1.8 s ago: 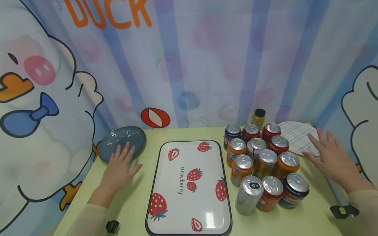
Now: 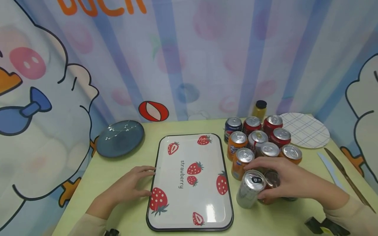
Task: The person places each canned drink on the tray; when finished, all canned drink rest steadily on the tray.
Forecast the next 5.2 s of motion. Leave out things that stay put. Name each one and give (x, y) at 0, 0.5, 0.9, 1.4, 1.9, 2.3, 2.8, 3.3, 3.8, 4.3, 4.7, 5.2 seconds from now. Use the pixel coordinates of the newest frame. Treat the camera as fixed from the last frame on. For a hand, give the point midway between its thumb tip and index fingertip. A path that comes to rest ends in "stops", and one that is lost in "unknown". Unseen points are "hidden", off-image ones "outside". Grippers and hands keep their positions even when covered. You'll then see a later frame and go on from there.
slim silver can: (251, 188) (249, 187) (230, 173) (196, 156) (178, 140) (171, 136) stops
right hand: (247, 178) (244, 176) (227, 163) (195, 146) (176, 131) (169, 127) (170, 129) (185, 143) (213, 160) (243, 169) (257, 175) (265, 178)

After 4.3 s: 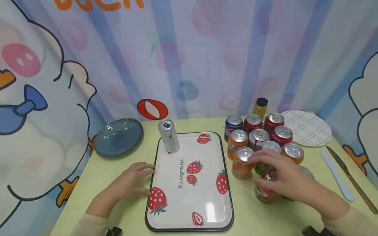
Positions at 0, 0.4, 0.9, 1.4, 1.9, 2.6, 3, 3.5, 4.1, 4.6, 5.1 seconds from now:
red cola can: (268, 188) (271, 186) (271, 186) (269, 187) (243, 180) (198, 157) (192, 143) (189, 138) stops
right hand: (243, 169) (258, 175) (266, 178) (265, 179) (241, 174) (197, 149) (191, 136) (188, 131) (195, 136) (220, 151) (253, 163)

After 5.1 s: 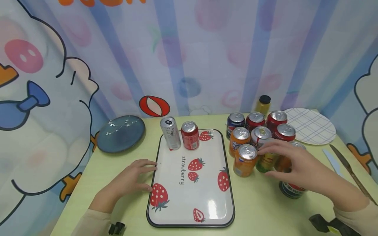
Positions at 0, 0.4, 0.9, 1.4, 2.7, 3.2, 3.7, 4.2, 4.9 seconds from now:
blue Pepsi can: (293, 187) (293, 187) (296, 181) (297, 181) (216, 152) (213, 137) (209, 136) stops
right hand: (255, 161) (278, 167) (291, 170) (291, 173) (216, 144) (210, 130) (208, 129) (208, 128) (226, 146)

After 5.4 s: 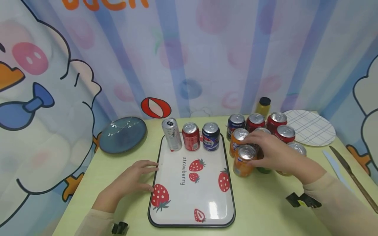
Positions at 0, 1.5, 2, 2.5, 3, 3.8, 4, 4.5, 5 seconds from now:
orange soda can: (245, 161) (229, 160) (195, 155) (175, 153) stops
slim yellow and green can: (265, 168) (265, 168) (265, 168) (265, 168) (265, 168) (265, 168) (265, 168) (269, 157) (269, 157)
right hand: (239, 151) (227, 153) (193, 149) (173, 147) (172, 145) (224, 148) (240, 146) (262, 145) (264, 148)

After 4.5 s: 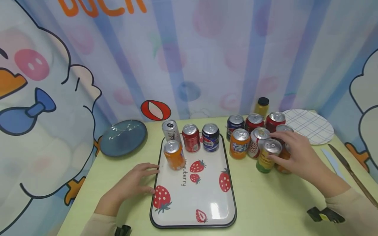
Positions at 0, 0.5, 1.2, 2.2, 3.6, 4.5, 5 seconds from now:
slim yellow and green can: (268, 156) (269, 156) (227, 154) (192, 149) stops
orange soda can: (285, 161) (285, 161) (285, 161) (285, 161) (285, 161) (283, 160) (250, 161)
right hand: (261, 145) (263, 148) (222, 147) (189, 141) (276, 148) (278, 152) (247, 154)

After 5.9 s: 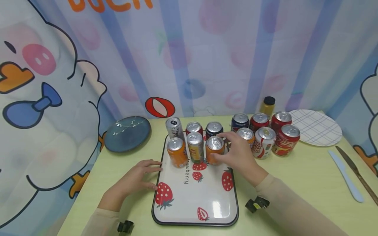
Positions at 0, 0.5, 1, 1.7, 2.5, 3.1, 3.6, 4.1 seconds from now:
red can with yellow markings: (286, 140) (286, 140) (286, 140) (285, 139) (287, 143) (270, 159) (221, 167) (186, 169)
right hand: (213, 143) (216, 143) (248, 134) (279, 131) (283, 136) (266, 151) (217, 162) (183, 163)

